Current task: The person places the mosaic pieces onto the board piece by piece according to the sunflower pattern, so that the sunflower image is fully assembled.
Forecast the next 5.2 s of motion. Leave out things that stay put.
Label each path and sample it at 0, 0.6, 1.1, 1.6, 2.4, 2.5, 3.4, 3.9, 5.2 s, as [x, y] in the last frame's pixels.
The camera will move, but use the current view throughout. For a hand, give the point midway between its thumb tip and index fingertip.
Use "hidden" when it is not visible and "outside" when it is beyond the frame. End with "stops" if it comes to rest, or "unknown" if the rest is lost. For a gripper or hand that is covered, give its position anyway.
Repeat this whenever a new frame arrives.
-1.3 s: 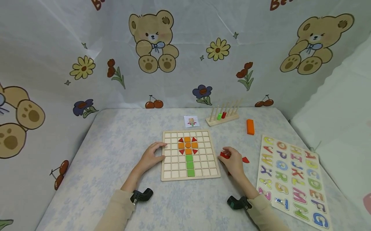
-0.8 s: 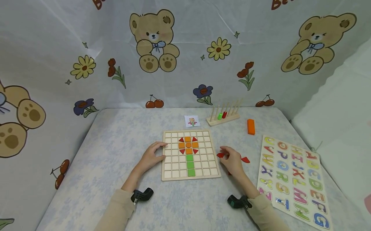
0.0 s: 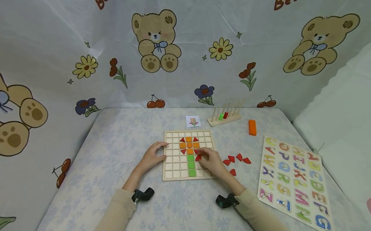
red quarter-circle mosaic piece: [227, 162] [227, 162] [227, 162] [212, 157] [204, 157] stops
red quarter-circle mosaic piece: [232, 158] [232, 158] [232, 158] [232, 158] [232, 158] [232, 158] [228, 161] [220, 159] [198, 165]
right hand: [200, 156] [225, 157] [226, 160] [211, 156] [206, 156] [211, 154] [232, 159] [220, 158] [230, 153]

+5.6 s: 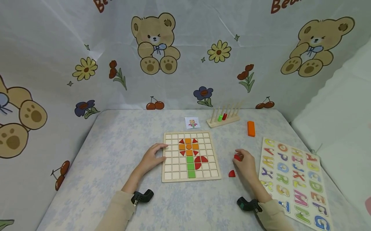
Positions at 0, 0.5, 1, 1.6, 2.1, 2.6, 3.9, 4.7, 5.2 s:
red quarter-circle mosaic piece: [238, 158] [207, 156] [176, 161] stops
red quarter-circle mosaic piece: [232, 174] [232, 174] [232, 174] [232, 174] [232, 174] [228, 174] [182, 159] stops
right hand: [237, 155] [208, 155] [176, 159] [180, 158] [224, 169] [228, 172] [179, 159] [201, 155] [247, 160]

